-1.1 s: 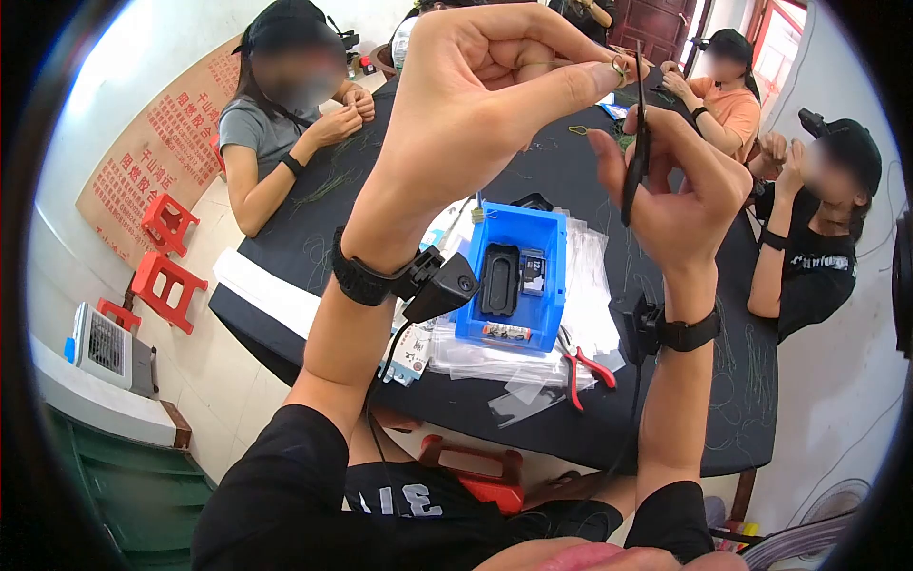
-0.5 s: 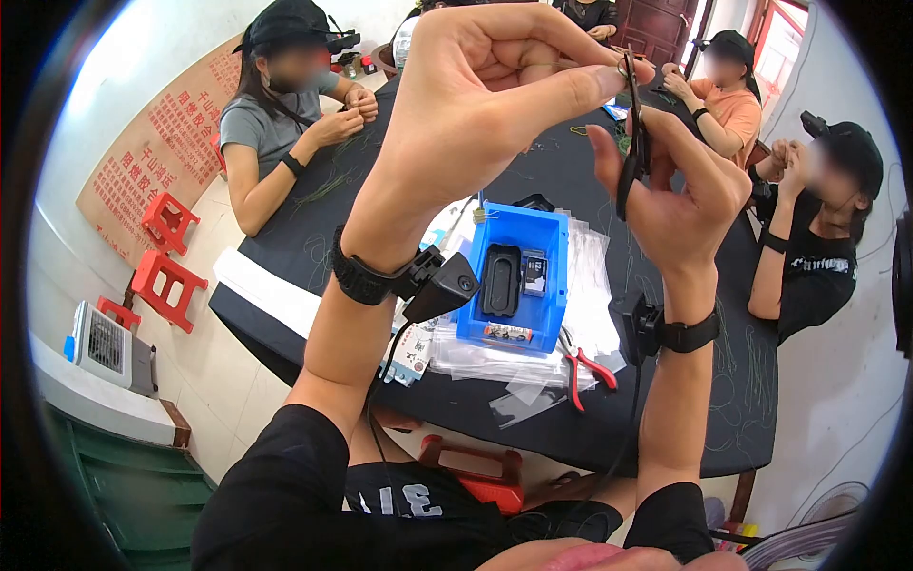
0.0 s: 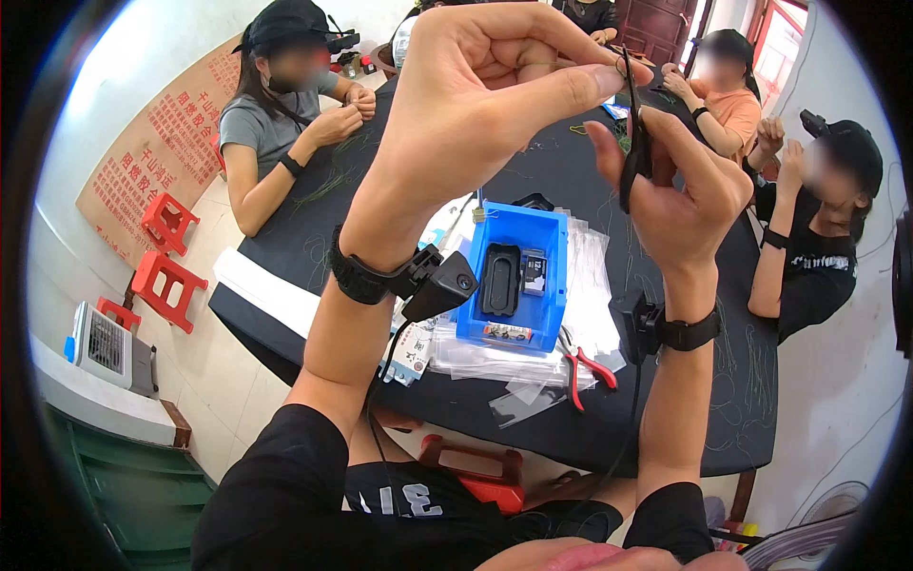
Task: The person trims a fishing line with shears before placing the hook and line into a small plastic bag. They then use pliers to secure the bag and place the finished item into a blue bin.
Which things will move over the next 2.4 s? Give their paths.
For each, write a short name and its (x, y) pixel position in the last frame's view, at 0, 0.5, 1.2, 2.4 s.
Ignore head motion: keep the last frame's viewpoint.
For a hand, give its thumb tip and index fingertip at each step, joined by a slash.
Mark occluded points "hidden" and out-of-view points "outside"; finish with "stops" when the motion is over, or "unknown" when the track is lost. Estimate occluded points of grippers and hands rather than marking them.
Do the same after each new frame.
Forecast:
black-handled shears: (635, 137) (633, 143) (654, 130) (584, 280)
small metal hook with line: (622, 66) (622, 67) (608, 62) (606, 122)
left hand: (604, 75)/(611, 61) (590, 76)/(599, 68) (602, 62)/(607, 55) (605, 118)/(606, 110)
right hand: (590, 134)/(634, 110) (579, 146)/(627, 118) (620, 128)/(655, 120) (618, 139)/(617, 143)

